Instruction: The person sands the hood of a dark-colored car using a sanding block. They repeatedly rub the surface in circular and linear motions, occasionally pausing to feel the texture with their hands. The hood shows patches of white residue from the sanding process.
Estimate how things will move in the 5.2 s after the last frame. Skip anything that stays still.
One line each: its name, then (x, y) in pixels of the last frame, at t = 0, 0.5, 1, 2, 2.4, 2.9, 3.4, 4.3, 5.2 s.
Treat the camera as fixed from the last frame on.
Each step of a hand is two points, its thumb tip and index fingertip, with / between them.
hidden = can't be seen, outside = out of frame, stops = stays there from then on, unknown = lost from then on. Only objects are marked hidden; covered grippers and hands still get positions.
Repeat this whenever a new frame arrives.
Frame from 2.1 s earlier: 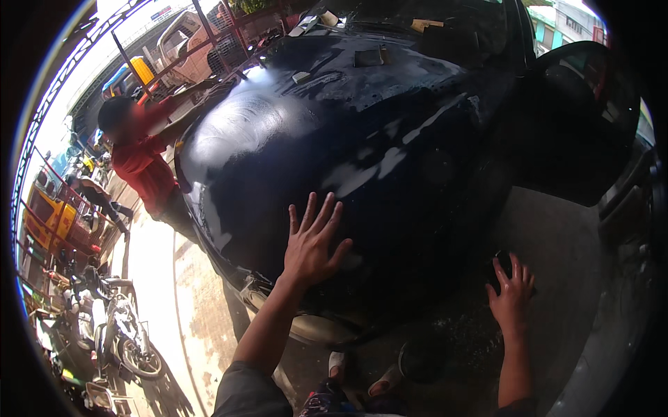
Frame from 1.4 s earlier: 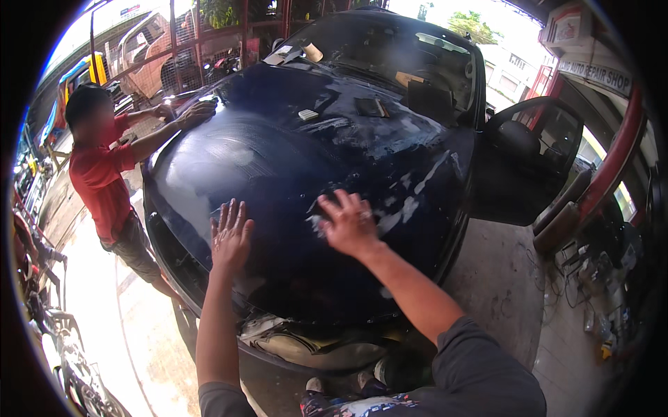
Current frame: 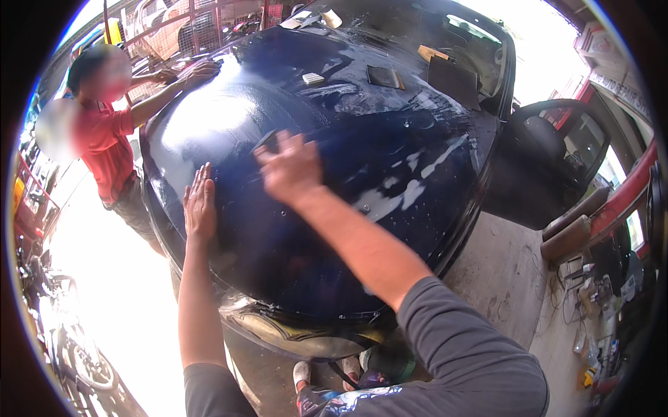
black sanding block: (273, 149) (448, 120) (277, 162) (384, 143) (410, 134) (198, 207) (428, 107) (317, 144) (226, 247)
left hand: (209, 179)/(207, 164) (216, 184)/(206, 166) (202, 195)/(193, 179) (211, 192)/(198, 179) (205, 211)/(188, 202) (197, 246)/(187, 234) (276, 273)/(250, 244) (260, 306)/(240, 289) (237, 287)/(221, 276)
right hand: (277, 168)/(268, 154) (427, 123)/(428, 111) (277, 177)/(270, 161) (370, 156)/(368, 138) (392, 142)/(390, 126) (199, 214)/(190, 202) (411, 114)/(413, 105) (308, 156)/(302, 139) (235, 262)/(221, 247)

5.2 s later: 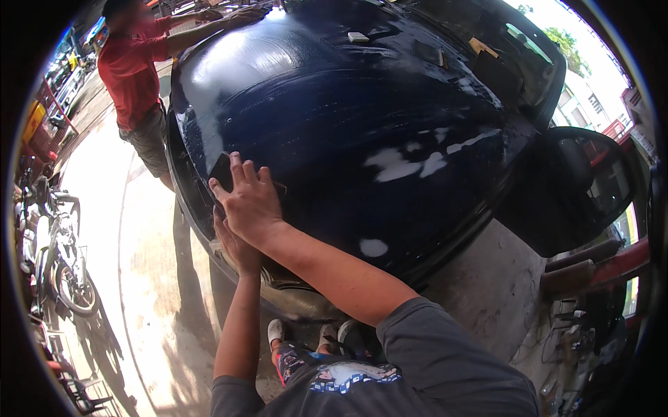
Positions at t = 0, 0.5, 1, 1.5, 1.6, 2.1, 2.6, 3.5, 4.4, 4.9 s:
black sanding block: (232, 175) (307, 134) (420, 106) (226, 175) (222, 180) (231, 182) (220, 175) (231, 189) (228, 200) (272, 172)
left hand: (233, 221)/(220, 206) (235, 219)/(230, 205) (248, 218)/(244, 210) (259, 218)/(251, 215) (259, 218)/(252, 216) (260, 219)/(255, 218) (263, 219)/(255, 217) (264, 223)/(260, 225) (230, 230)/(235, 232) (207, 237)/(208, 231)
right hand: (237, 192)/(226, 175) (301, 152)/(298, 131) (397, 112)/(401, 95) (235, 183)/(215, 179) (233, 193)/(212, 191) (244, 195)/(222, 193) (239, 191)/(217, 190) (240, 195)/(217, 191) (236, 213)/(215, 207) (267, 197)/(258, 175)

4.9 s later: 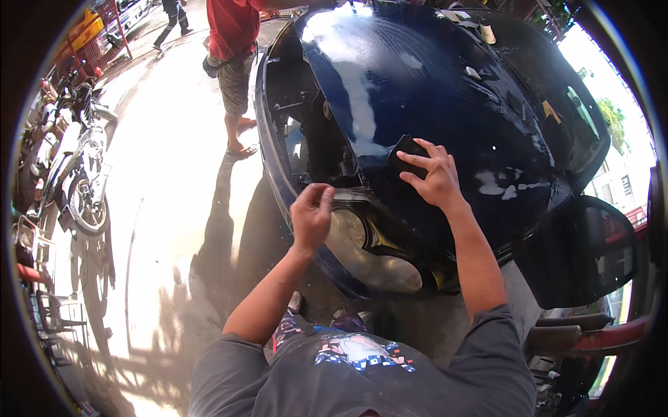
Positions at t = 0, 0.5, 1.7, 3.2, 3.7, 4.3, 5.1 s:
black sanding block: (411, 156) (373, 152) (318, 45) (376, 90) (395, 126) stops
left hand: (331, 189)/(330, 184) (385, 185)/(385, 149) (320, 57)/(319, 42) (374, 109)/(378, 88) (391, 150)/(401, 127) (393, 153)/(399, 126) (389, 148)/(398, 126)
right hand: (399, 174)/(397, 154) (452, 146)/(460, 135) (479, 153)/(493, 146) (500, 180)/(513, 169) stops

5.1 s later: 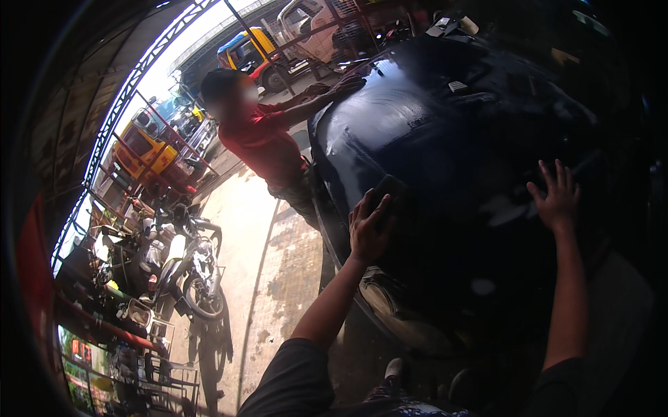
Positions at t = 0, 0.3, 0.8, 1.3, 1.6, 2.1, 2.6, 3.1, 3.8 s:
black sanding block: (385, 195) (384, 195) (384, 194) (393, 215) (390, 196) (370, 132) (392, 136) (443, 192) (480, 145)
left hand: (390, 218)/(387, 195) (390, 218)/(386, 195) (389, 218)/(385, 195) (398, 237)/(401, 214) (391, 221)/(398, 200) (373, 142)/(370, 128) (385, 147)/(389, 132) (433, 214)/(447, 195) (488, 158)/(492, 136)

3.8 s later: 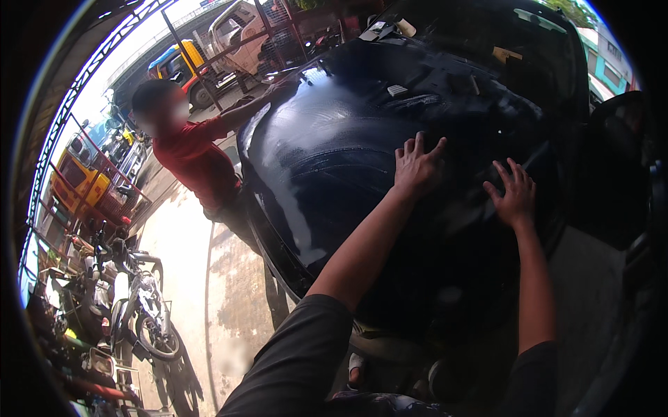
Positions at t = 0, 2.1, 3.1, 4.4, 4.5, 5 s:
black sanding block: (426, 149) (290, 142) (336, 193) (280, 198) (310, 235) (259, 169)
left hand: (434, 161)/(438, 139) (293, 150)/(284, 140) (344, 209)/(348, 183) (288, 217)/(285, 194) (313, 252)/(315, 229) (268, 184)/(264, 167)
right hand: (486, 184)/(498, 162) (510, 180)/(514, 166) (525, 179)/(527, 169) (536, 177)/(536, 165) (536, 177)/(537, 166) (531, 181)/(533, 169)

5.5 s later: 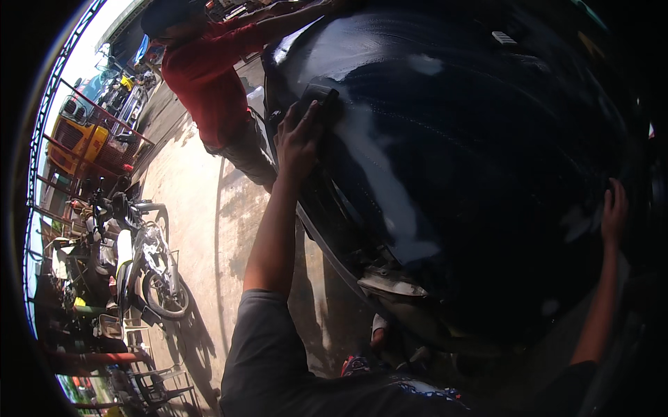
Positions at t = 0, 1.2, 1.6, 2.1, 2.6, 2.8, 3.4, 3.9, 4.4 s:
black sanding block: (317, 104) (401, 223) (368, 197) (397, 237) (338, 175) (422, 245) (457, 193) (541, 221) (425, 243)
left hand: (321, 131)/(318, 105) (404, 243)/(409, 213) (384, 246)/(384, 215) (388, 252)/(395, 225) (362, 213)/(359, 180) (410, 268)/(422, 247) (464, 224)/(472, 193) (483, 281)/(495, 239) (370, 115)/(373, 84)
right hand: (610, 191)/(613, 177) (603, 178)/(607, 166) (603, 176)/(606, 164) (603, 175)/(606, 164) (602, 177)/(605, 165) (603, 178)/(606, 166) (603, 179)/(607, 168) (518, 230)/(546, 197) (421, 245)/(416, 224)

